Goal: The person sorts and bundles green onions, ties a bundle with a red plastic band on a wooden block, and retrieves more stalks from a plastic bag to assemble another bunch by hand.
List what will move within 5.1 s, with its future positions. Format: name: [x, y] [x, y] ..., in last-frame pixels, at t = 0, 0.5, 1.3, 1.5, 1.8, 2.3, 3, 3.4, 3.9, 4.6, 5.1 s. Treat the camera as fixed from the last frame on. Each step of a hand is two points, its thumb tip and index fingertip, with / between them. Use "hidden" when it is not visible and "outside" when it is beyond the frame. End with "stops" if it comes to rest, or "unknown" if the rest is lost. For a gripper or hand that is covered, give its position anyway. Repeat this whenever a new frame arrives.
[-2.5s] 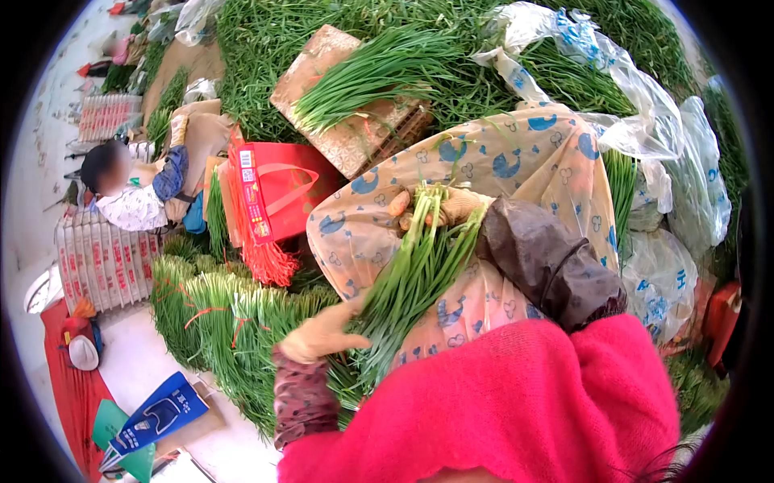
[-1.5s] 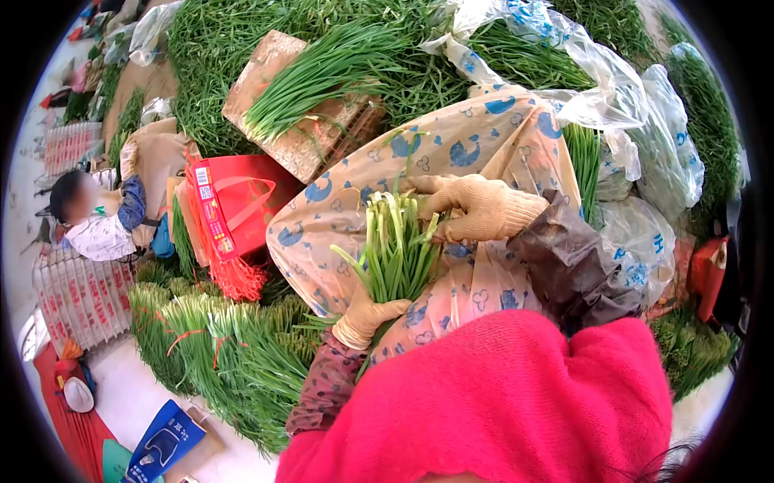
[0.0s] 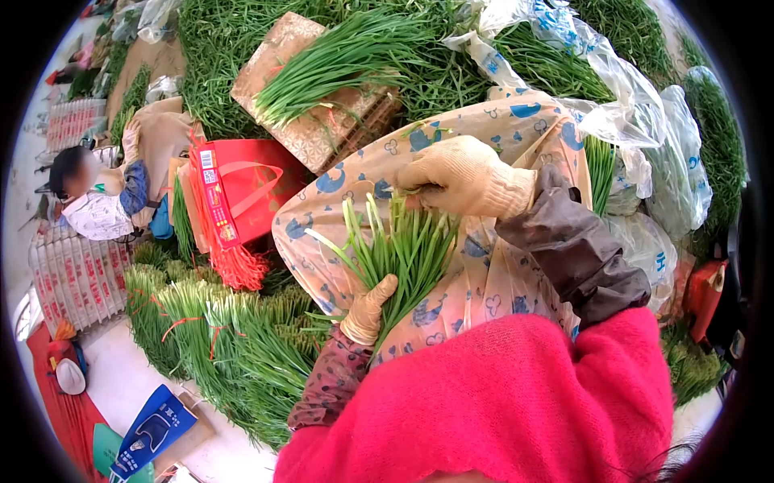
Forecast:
bunch of green onions: [402, 260] [400, 253] [394, 255] [391, 252] [386, 248] [387, 249] [383, 260] [384, 258] [345, 98] [266, 242] [377, 141]
left hand: [394, 277]/[388, 246] [388, 273]/[385, 250] [397, 284]/[389, 246] [385, 283]/[383, 249] [373, 284]/[383, 256] [373, 287]/[386, 260] [405, 324]/[411, 264] [415, 316]/[359, 232] [376, 286]/[318, 224] [280, 211]/[243, 125] [367, 115]/[348, 81]
right hand: [420, 205]/[407, 189] [450, 142]/[416, 98] [406, 210]/[402, 202] [390, 164]/[392, 158] [441, 174]/[411, 136] [411, 62]/[405, 57] [388, 255]/[354, 171] [396, 253]/[357, 194] outside [168, 211]/[110, 165] [387, 178]/[374, 115]

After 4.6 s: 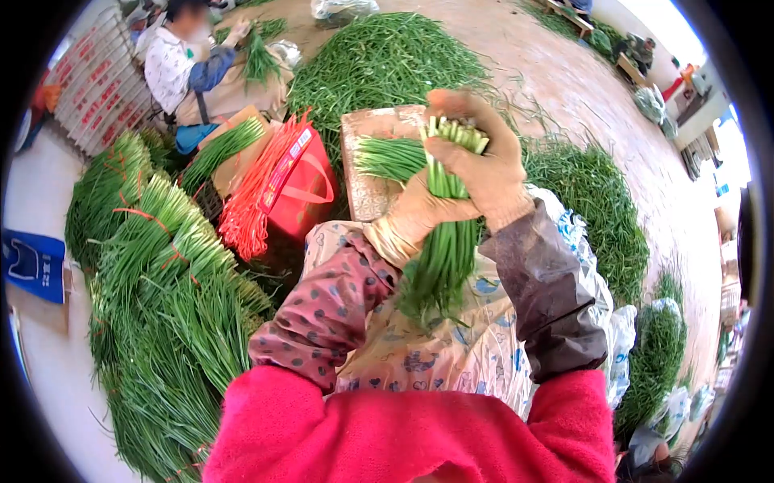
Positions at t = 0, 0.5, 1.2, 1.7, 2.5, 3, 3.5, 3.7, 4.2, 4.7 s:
bunch of green onions: [447, 217] [464, 234] [474, 229] [482, 182] [417, 151] [419, 159] [409, 171] [411, 165] [408, 169] [416, 165]
bunch of green onions: [393, 158] [393, 158] [393, 158] [393, 158] [417, 168] [420, 173] [411, 183] [412, 176] [408, 178] [417, 171]
red plastic band: [405, 189] [405, 189] [405, 189] [405, 189] [405, 189] [405, 189] [405, 189] [405, 189] [391, 128] [396, 134]
left hand: [478, 211]/[472, 165] [480, 212]/[472, 188] [382, 179]/[383, 182] [413, 279]/[411, 285] [396, 177]/[403, 155] [388, 157]/[392, 143] [386, 167]/[392, 141] [386, 177]/[393, 138] [384, 178]/[391, 149] [389, 159]/[389, 147]
right hand: [427, 151]/[435, 98] [454, 251]/[461, 216] [464, 226]/[464, 216] [472, 178]/[485, 148] [408, 157]/[400, 135] [403, 167]/[402, 141] [396, 135]/[401, 135] [398, 131]/[406, 125] [397, 136]/[401, 133] [393, 139]/[399, 138]

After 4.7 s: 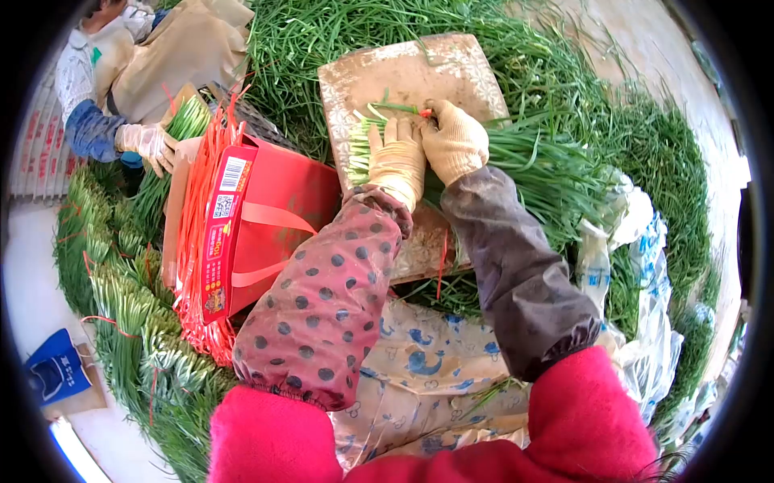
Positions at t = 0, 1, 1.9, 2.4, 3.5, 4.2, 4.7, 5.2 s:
bunch of green onions: [466, 157] [459, 165] [466, 160] [461, 161] [470, 156] [464, 151] [481, 134] [509, 154]
bunch of green onions: [466, 159] [459, 168] [466, 160] [462, 161] [470, 156] [464, 151] [482, 134] [510, 154]
red plastic band: [426, 115] [426, 111] [425, 114] [424, 116] [437, 108] [423, 159] [438, 175] [461, 157]
left hand: [415, 150]/[413, 124] [413, 254]/[411, 247] [427, 123]/[436, 136] [427, 123]/[434, 137] [436, 144]/[431, 127] [423, 152]/[428, 139] [412, 160]/[412, 148] [457, 140]/[455, 124]
right hand: [420, 119]/[432, 112] [424, 116]/[432, 106] [430, 114]/[434, 110] [430, 117]/[433, 112] [438, 64]/[441, 62] [530, 166]/[518, 122] [591, 147]/[546, 93] [616, 208]/[620, 147]

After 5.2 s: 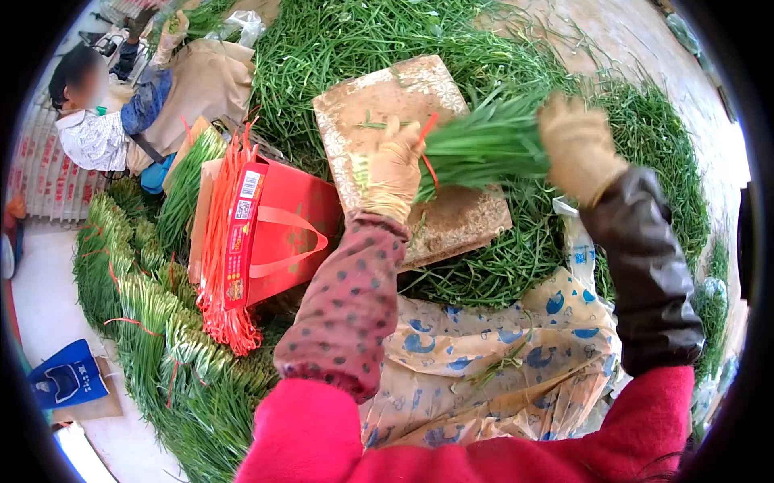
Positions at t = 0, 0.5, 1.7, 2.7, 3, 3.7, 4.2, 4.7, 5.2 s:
bunch of green onions: [466, 147] [449, 162] [447, 191] outside outside [151, 419] hidden hidden hidden
bunch of green onions: [466, 147] [449, 162] [447, 191] outside outside [151, 419] hidden hidden hidden
red plastic band: [427, 157] [428, 165] hidden outside outside [141, 407] hidden hidden hidden
left hand: [421, 143]/[418, 130] [446, 185]/[420, 140] [408, 205]/[401, 188] outside outside [167, 405]/[155, 401] [116, 369]/[107, 364] [292, 156]/[299, 115] [603, 284]/[623, 268]
right hand: [565, 174]/[559, 121] [452, 157]/[452, 154] [470, 266]/[446, 248] [420, 283]/[371, 234] [296, 367]/[282, 338] [392, 330]/[392, 315] [615, 350]/[611, 337] [644, 348]/[642, 341] [637, 305]/[645, 287]

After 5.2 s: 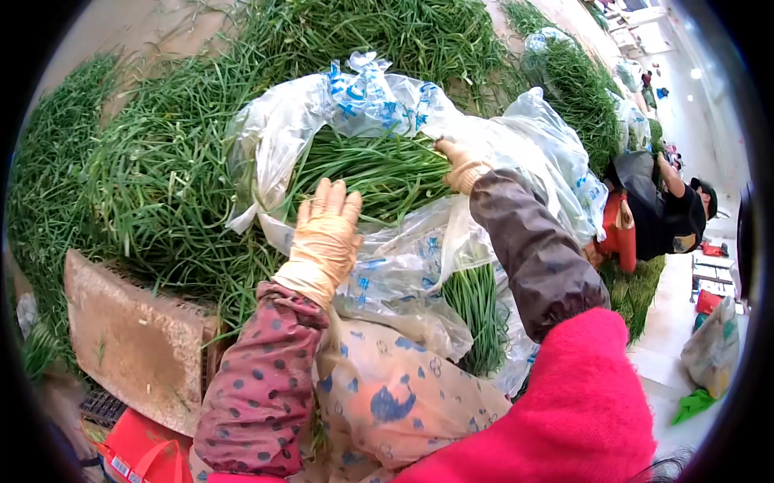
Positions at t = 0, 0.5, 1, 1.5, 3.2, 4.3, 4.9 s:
handful of untrimmed green onions: [381, 169] [374, 169] [405, 147] [349, 137] [386, 159] [300, 191] [343, 154]
left hand: [353, 240]/[356, 195] [383, 242]/[384, 204] [428, 208]/[418, 133] [367, 151]/[347, 127] [407, 177]/[381, 142] [283, 184]/[314, 166] [259, 301]/[223, 260]
right hand: [447, 177]/[438, 147] [445, 200]/[428, 162] [446, 174]/[438, 156] [461, 180]/[467, 136] [417, 186]/[418, 153] [309, 229]/[302, 125] [345, 108]/[352, 85]

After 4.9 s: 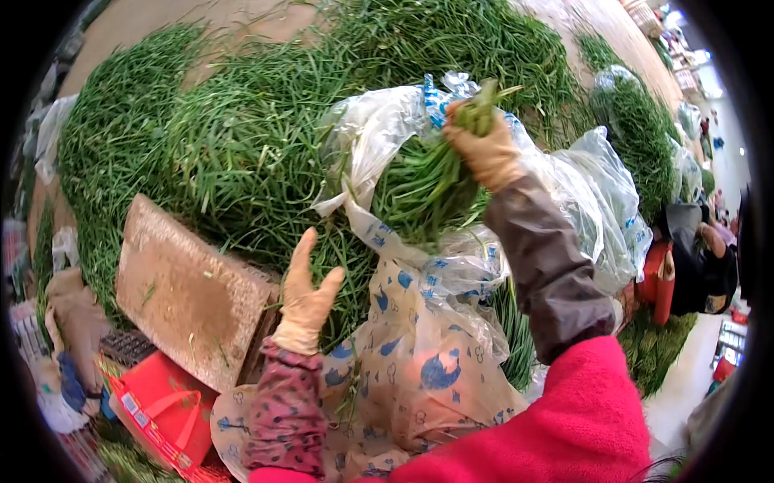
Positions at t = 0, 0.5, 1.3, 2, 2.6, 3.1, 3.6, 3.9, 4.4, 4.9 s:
handful of untrimmed green onions: [447, 163] [504, 143] outside [74, 387] [102, 367] [101, 372] [269, 482] outside outside outside
left hand: [337, 275]/[311, 232] outside/[397, 430] [209, 471]/[204, 440] [107, 418]/[94, 370] [139, 392]/[103, 361] outside/[212, 456] [244, 472]/[272, 448] outside/[280, 468] outside outside
right hand: [446, 124]/[453, 105] [546, 6]/outside outside [96, 432]/[80, 390] [111, 406]/[98, 375] [94, 385]/[93, 362] outside outside [315, 458]/[269, 447] [271, 402]/[278, 387]

